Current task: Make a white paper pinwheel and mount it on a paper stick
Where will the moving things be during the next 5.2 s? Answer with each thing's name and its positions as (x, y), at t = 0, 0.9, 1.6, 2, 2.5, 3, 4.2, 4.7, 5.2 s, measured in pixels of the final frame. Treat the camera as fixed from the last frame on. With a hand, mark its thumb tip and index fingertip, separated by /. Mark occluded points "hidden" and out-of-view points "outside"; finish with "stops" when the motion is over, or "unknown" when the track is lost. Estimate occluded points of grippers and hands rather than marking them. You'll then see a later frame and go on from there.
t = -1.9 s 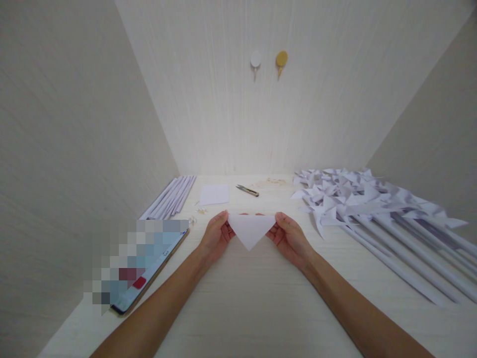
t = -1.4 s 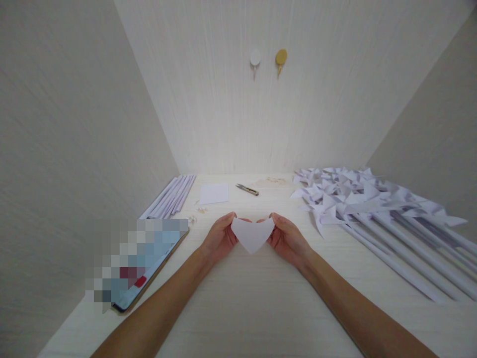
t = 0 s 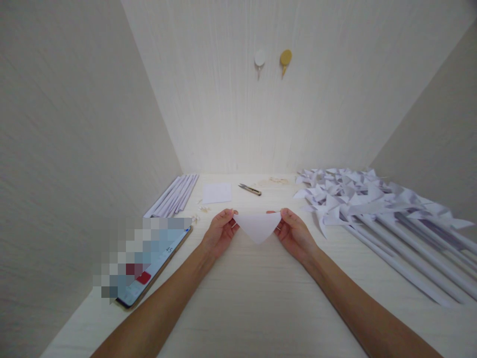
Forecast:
white folded paper sheet: (258, 226) (253, 223) (250, 223) (250, 225) (258, 224) (261, 247) (260, 221) stops
left hand: (235, 210)/(232, 214) (231, 208)/(227, 212) (229, 208)/(226, 211) (231, 208)/(228, 213) (235, 210)/(231, 214) (261, 229)/(252, 242) (248, 214)/(271, 242) (268, 231)/(266, 250) (269, 237)/(269, 251)
right hand: (279, 208)/(283, 215) (278, 213)/(281, 217) (276, 217)/(280, 218) (277, 217)/(282, 221) (283, 209)/(287, 215) (272, 218)/(281, 224) (272, 214)/(275, 224) (261, 224)/(269, 251) (272, 214)/(283, 238)

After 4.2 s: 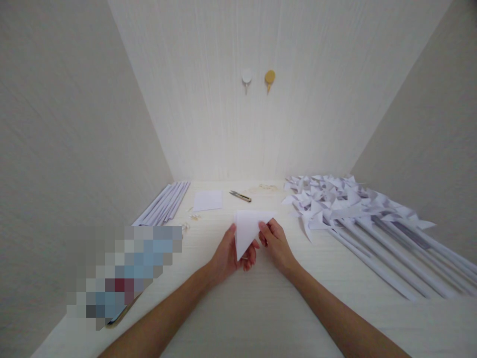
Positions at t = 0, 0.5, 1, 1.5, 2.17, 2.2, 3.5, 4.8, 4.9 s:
white folded paper sheet: (248, 228) (249, 225) (251, 228) (255, 218) (259, 219) (259, 219) (259, 217) (232, 218) (234, 219)
left hand: (236, 221)/(259, 248) (255, 237)/(254, 256) (256, 243)/(256, 257) (247, 235)/(243, 252) (251, 237)/(247, 254) (251, 236)/(247, 254) (246, 233)/(245, 249) (239, 223)/(239, 242) (240, 226)/(241, 245)
right hand: (259, 220)/(262, 230) (248, 231)/(257, 257) (259, 220)/(270, 244) (275, 211)/(277, 234) (259, 220)/(269, 242) (262, 218)/(272, 242) (282, 210)/(281, 234) (247, 235)/(252, 256) (245, 236)/(258, 258)

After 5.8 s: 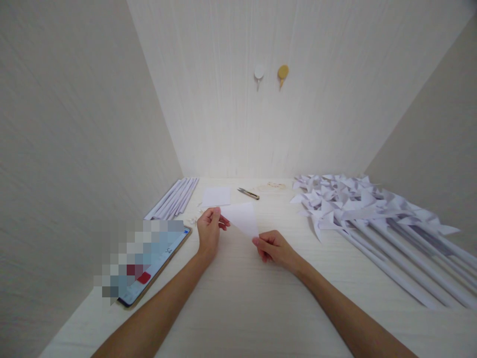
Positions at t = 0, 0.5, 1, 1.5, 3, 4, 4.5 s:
white folded paper sheet: (242, 217) (247, 235) (259, 229) (249, 226) (247, 238) (254, 245) (252, 246)
left hand: (221, 207)/(223, 215) (229, 210)/(232, 219) (266, 258)/(250, 210) (240, 215)/(245, 218) (252, 228)/(258, 227) (257, 247)/(264, 238) (257, 252)/(266, 240)
right hand: (252, 240)/(264, 259) (254, 233)/(255, 245) (260, 232)/(264, 240) (259, 225)/(265, 242) (247, 248)/(241, 220) (251, 238)/(243, 231) (249, 241)/(243, 234)

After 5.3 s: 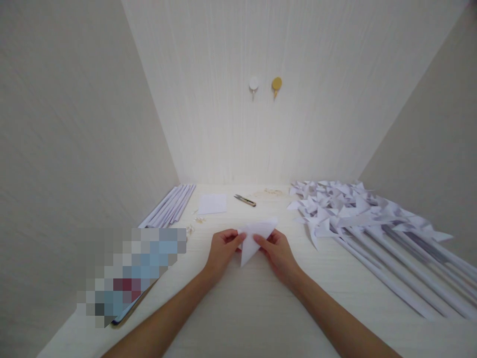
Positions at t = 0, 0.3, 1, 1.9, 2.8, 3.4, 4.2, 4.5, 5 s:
left hand: (248, 233)/(245, 242) (249, 235)/(245, 245) (249, 233)/(243, 246) (248, 233)/(246, 245) (238, 229)/(235, 242) (240, 230)/(235, 245) (242, 233)/(240, 245) stops
right hand: (253, 235)/(253, 230) (251, 237)/(254, 232) (249, 241)/(253, 233) (248, 241)/(253, 233) (253, 235)/(254, 235) (265, 226)/(265, 228) (268, 225)/(270, 232) (269, 223)/(269, 223) (269, 224)/(268, 224)

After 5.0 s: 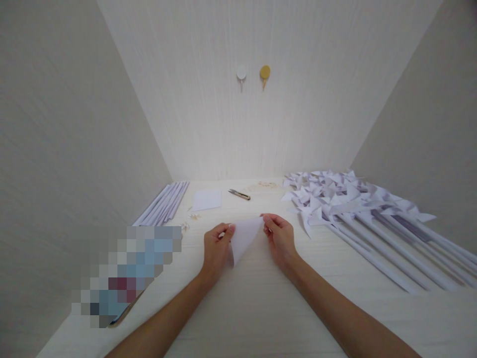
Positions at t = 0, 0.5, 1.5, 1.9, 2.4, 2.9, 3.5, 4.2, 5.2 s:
white folded paper sheet: (244, 235) (241, 235) (257, 241) (257, 239) (255, 235) (248, 266) (234, 243) (244, 261) (248, 264)
left hand: (235, 226)/(235, 238) (234, 225)/(233, 236) (249, 237)/(243, 248) (251, 238)/(246, 249) (249, 239)/(245, 249) (244, 229)/(244, 241) (221, 216)/(227, 219) (240, 231)/(241, 248) (246, 236)/(241, 252)
right hand: (263, 216)/(261, 216) (259, 216)/(260, 220) (269, 212)/(272, 226) (264, 214)/(269, 229) (263, 214)/(266, 229) (239, 237)/(247, 249) (240, 240)/(246, 247) (241, 236)/(246, 239) (247, 230)/(252, 232)

